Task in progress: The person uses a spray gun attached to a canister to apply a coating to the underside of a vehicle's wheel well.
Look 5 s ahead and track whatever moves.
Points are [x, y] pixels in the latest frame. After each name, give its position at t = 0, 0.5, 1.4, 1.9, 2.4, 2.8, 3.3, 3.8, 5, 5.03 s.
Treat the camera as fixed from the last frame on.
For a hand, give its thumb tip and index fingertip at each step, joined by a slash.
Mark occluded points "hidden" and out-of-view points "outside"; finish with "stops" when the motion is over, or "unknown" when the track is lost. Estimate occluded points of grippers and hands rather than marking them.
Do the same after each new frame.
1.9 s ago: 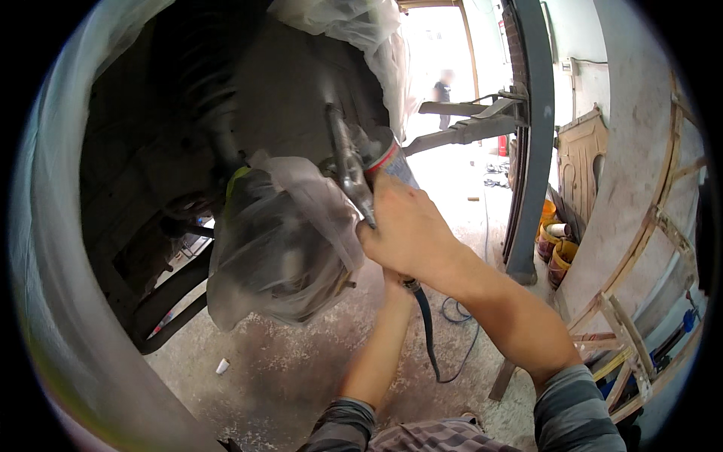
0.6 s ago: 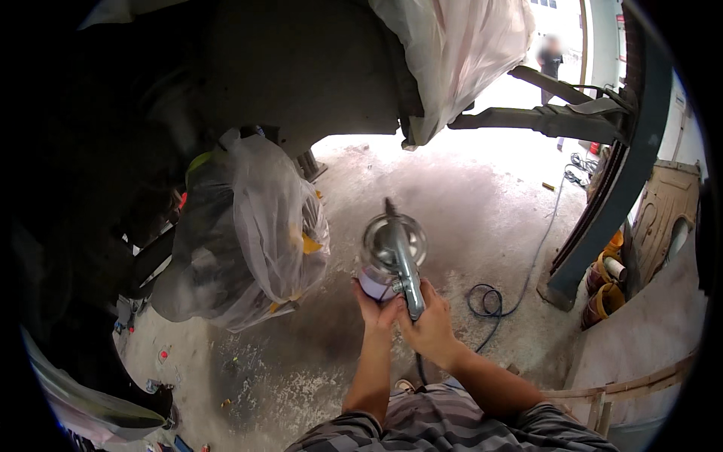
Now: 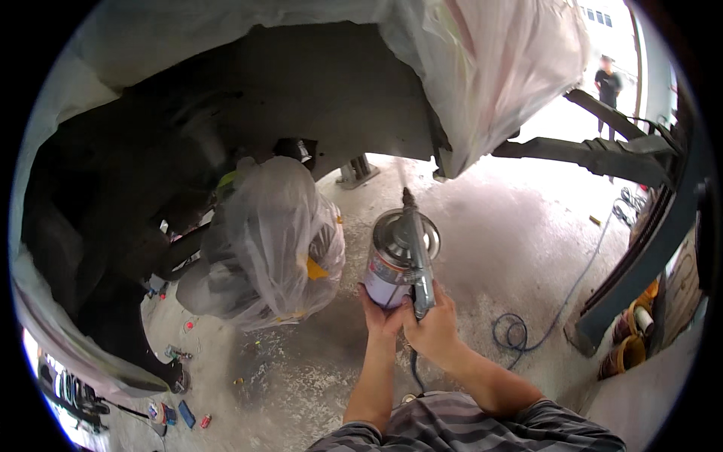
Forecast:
metal spray gun with attached canister and air hose: [402, 253] [379, 241] [353, 280] [370, 280] [389, 296] [353, 236] [363, 234] [333, 112] [338, 110] [354, 114]
left hand: [354, 286]/[380, 271] [360, 277]/[386, 256] [346, 291]/[378, 278] [354, 298]/[395, 289] [356, 311]/[394, 299] [359, 274]/[395, 253] [386, 278]/[432, 260] [395, 191]/[445, 167] [395, 175]/[441, 155] [402, 186]/[449, 169]
right hand: [403, 304]/[410, 287] [412, 285]/[414, 268] [357, 354]/[370, 328] [340, 354]/[356, 342] [354, 366]/[367, 353] [303, 350]/[310, 333] [322, 325]/[333, 306] [251, 235]/[258, 199] [252, 183]/[283, 150] [268, 186]/[301, 155]

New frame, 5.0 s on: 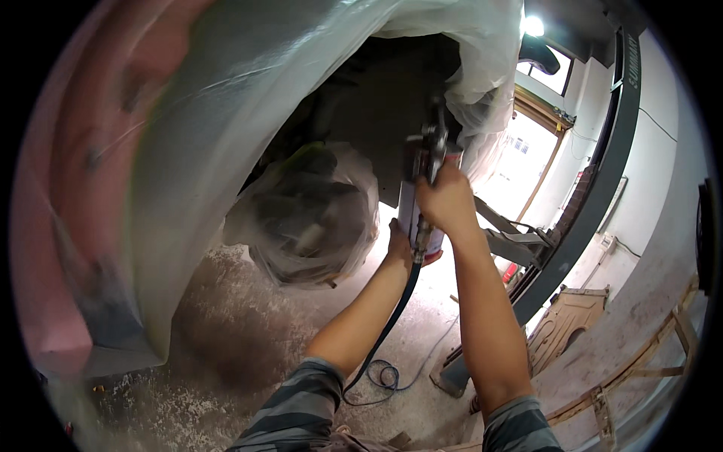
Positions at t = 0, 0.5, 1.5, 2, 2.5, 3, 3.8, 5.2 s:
metal spray gun with attached canister and air hose: [427, 165] [381, 311] [384, 272] [404, 258] [398, 260] [401, 257] [384, 277] [409, 198]
left hand: [397, 215]/[430, 214] [362, 336]/[381, 325] [339, 299]/[362, 300] [364, 287]/[387, 288] [357, 284]/[378, 284] [356, 280]/[378, 282] [344, 300]/[362, 301] [369, 223]/[386, 226]
right hand: [420, 176]/[437, 173] [384, 354]/[406, 325] [395, 306]/[396, 299] [414, 269]/[416, 269] [411, 276]/[412, 273] [413, 274]/[414, 269] [392, 293]/[396, 291] [407, 226]/[421, 211]

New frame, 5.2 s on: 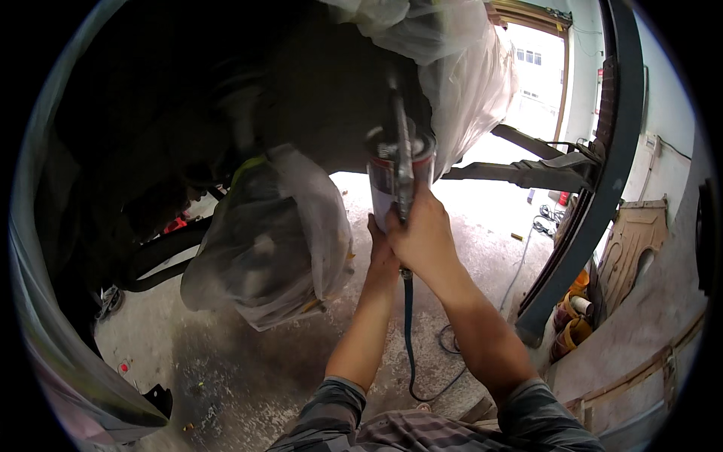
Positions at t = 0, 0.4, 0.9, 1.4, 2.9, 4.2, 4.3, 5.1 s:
metal spray gun with attached canister and air hose: [399, 167] [393, 200] [390, 233] [400, 219] [368, 233] [342, 204] [345, 220] [336, 201]
left hand: [369, 209]/[393, 203] [367, 238]/[390, 233] [358, 272]/[381, 265] [361, 261]/[384, 255] [340, 276]/[350, 261] [334, 259]/[341, 246] [338, 274]/[345, 258] [327, 259]/[330, 246]
right hand: [395, 210]/[409, 184] [384, 241]/[402, 228] [377, 274]/[394, 259] [377, 255]/[399, 235] [409, 247]/[404, 239] [391, 191]/[388, 193] [386, 203]/[385, 207] [394, 187]/[387, 187]

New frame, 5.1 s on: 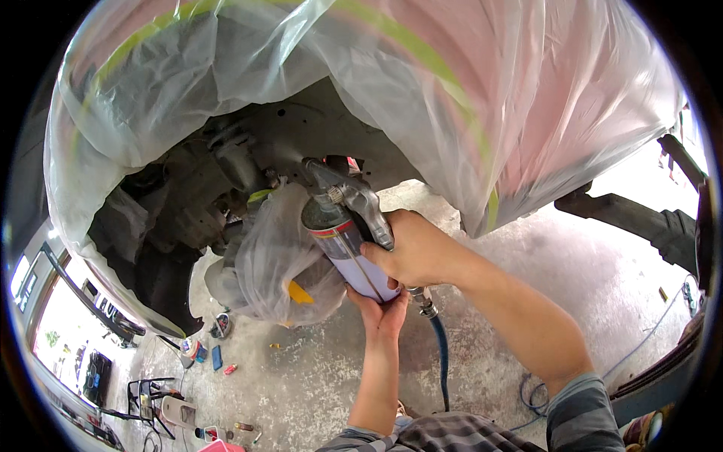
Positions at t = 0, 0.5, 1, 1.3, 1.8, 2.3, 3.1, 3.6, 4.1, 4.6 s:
metal spray gun with attached canister and air hose: [345, 232] [384, 235] [337, 330] [224, 320] [233, 282] [224, 268] [204, 248] [189, 235] [176, 242] [195, 215]
left hand: [346, 280]/[368, 264] [359, 285]/[388, 270] [335, 333]/[366, 333] [241, 342]/[267, 337] [234, 299]/[257, 294] [220, 284]/[242, 275] [195, 272]/[215, 255] [180, 262]/[201, 243] [170, 267]/[194, 249] [196, 248]/[213, 240]
right hand: [368, 242]/[380, 235] [397, 276]/[407, 272] [286, 406]/[288, 388] [184, 372]/[195, 354] [204, 311]/[220, 311] [200, 300]/[213, 285] [182, 298]/[191, 293] [168, 292]/[176, 281] [154, 289]/[161, 279] [163, 269]/[173, 258]

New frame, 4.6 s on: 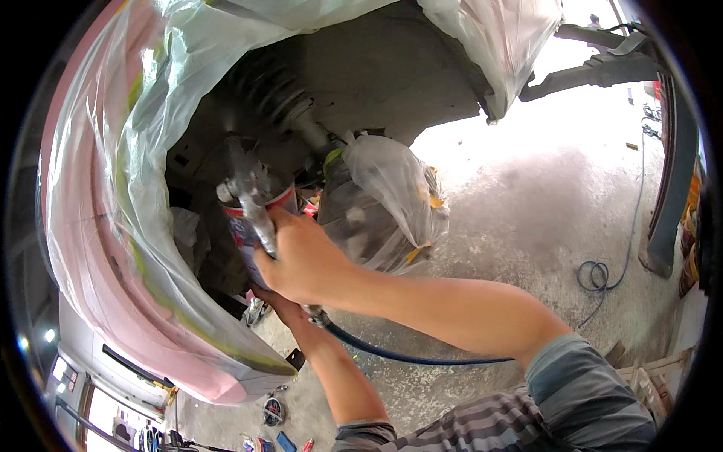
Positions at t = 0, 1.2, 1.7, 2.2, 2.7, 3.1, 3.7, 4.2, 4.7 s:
metal spray gun with attached canister and air hose: [255, 212] [354, 248] [422, 162] [438, 186] [356, 307] [356, 350] [304, 345] [344, 349] [391, 436]
left hand: [250, 278]/[262, 268] [310, 348]/[311, 316] [372, 276]/[367, 257] [388, 306]/[381, 282] [350, 391]/[347, 370] [361, 412]/[359, 388] [329, 400]/[329, 380] [342, 404]/[347, 381] outside/[390, 448]
right hand: [261, 246]/[267, 232] [440, 288]/[411, 247] [485, 149]/[483, 161] [532, 198]/[499, 179] [394, 298]/[393, 295] [399, 360]/[383, 347] [334, 334]/[329, 328] [382, 358]/[371, 345] [416, 438]/[414, 434]

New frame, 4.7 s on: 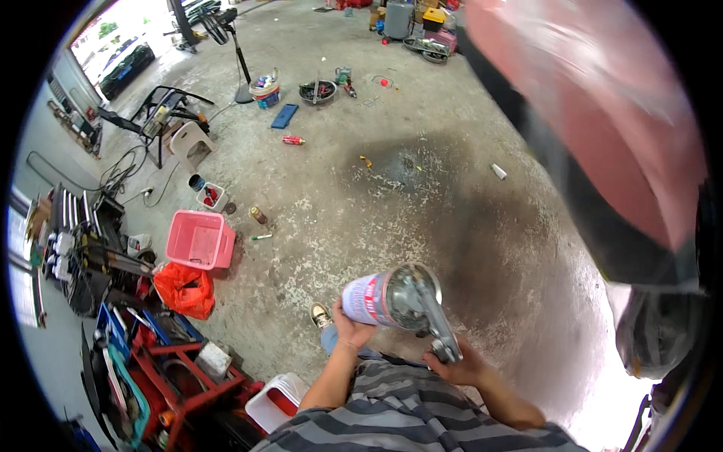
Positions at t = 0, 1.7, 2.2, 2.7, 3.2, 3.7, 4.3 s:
metal spray gun with attached canister and air hose: [398, 298] [432, 26] [486, 23] [553, 62] [592, 107] [623, 135] [624, 147]
left hand: [338, 295]/[363, 283] [418, 27]/[430, 31] [477, 23]/[480, 28] [548, 64]/[551, 73] [592, 114]/[590, 119] [623, 150]/[620, 151] [624, 167]/[619, 164]
right hand: [424, 356]/[428, 352] [426, 22]/[433, 21] [482, 21]/[488, 22] [542, 49]/[549, 53] [584, 89]/[584, 92] [617, 118]/[618, 121] [623, 132]/[621, 134]

